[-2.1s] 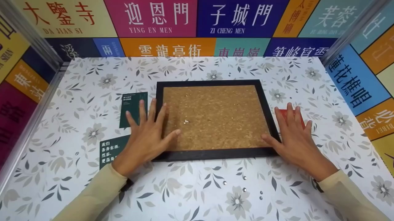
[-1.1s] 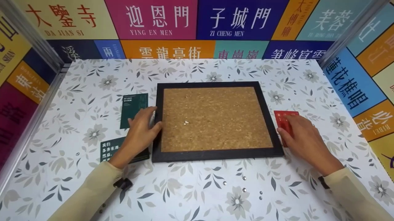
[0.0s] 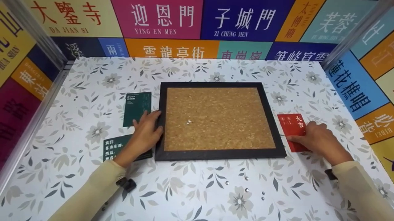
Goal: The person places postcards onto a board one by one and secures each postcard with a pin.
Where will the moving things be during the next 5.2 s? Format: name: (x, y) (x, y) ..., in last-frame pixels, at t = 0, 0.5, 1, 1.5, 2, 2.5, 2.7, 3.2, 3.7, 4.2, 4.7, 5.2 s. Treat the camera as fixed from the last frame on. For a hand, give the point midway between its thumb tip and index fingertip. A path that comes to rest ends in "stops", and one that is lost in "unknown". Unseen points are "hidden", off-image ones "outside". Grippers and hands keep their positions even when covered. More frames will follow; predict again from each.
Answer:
red postcard with white Chinese characters: (294, 132) (298, 134) (298, 135) (298, 134) (301, 122) (299, 117) (298, 116) (294, 116) (290, 116) (285, 115) (277, 113) (269, 112)
right hand: (300, 133) (305, 135) (312, 129) (312, 127) (316, 118) (316, 115) (314, 115) (310, 114) (306, 114) (301, 113) (293, 111) (285, 110)

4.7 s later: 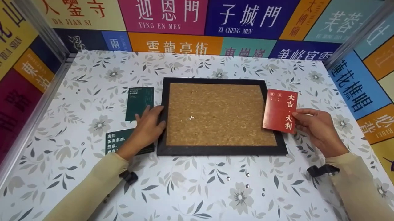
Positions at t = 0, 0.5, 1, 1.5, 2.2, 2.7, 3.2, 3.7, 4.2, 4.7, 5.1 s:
red postcard with white Chinese characters: (280, 111) (272, 110) (266, 110) (260, 110) (252, 108) (247, 107) (242, 107) (234, 106) (226, 105) (224, 103) (221, 102)
right hand: (295, 109) (288, 108) (282, 108) (276, 108) (268, 105) (263, 104) (256, 104) (248, 103) (241, 102) (239, 100) (236, 99)

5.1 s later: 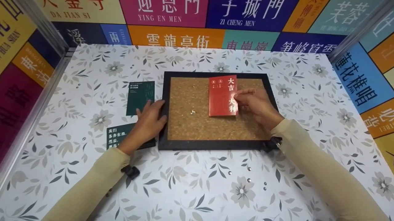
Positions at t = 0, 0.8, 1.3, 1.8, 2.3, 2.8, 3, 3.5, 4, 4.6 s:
red postcard with white Chinese characters: (223, 96) (212, 94) (209, 93) (207, 93) stops
right hand: (238, 93) (227, 90) (225, 90) (223, 89) (222, 90) (221, 93) (221, 93) (220, 93) (222, 99) (230, 107)

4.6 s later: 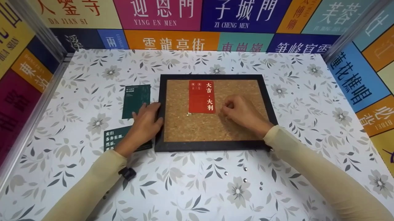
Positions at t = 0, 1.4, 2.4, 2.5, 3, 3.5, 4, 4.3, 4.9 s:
right hand: (226, 108) (240, 128) (246, 155) (247, 158) (248, 166) stops

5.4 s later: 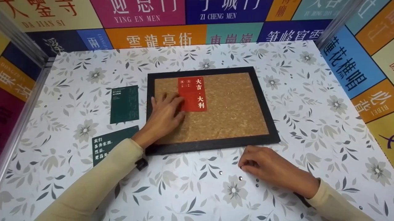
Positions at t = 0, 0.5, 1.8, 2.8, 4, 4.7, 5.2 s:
silver thumbtack: (241, 167) (240, 167) (239, 150) (228, 125) (226, 105) (223, 100) (220, 97)
right hand: (244, 165) (244, 165) (242, 149) (232, 122) (230, 101) (228, 99) (225, 95)

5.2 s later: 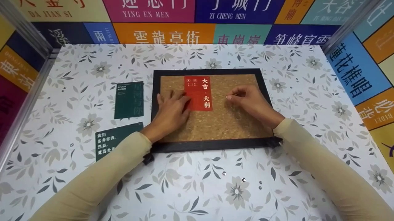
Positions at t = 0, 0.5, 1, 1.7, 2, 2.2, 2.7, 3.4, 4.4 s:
silver thumbtack: (226, 98) (223, 92) (221, 89) (218, 85) (215, 83) (213, 82) (210, 79) (208, 78) (207, 78)
right hand: (231, 96) (228, 91) (226, 88) (224, 83) (221, 81) (219, 80) (216, 77) stops

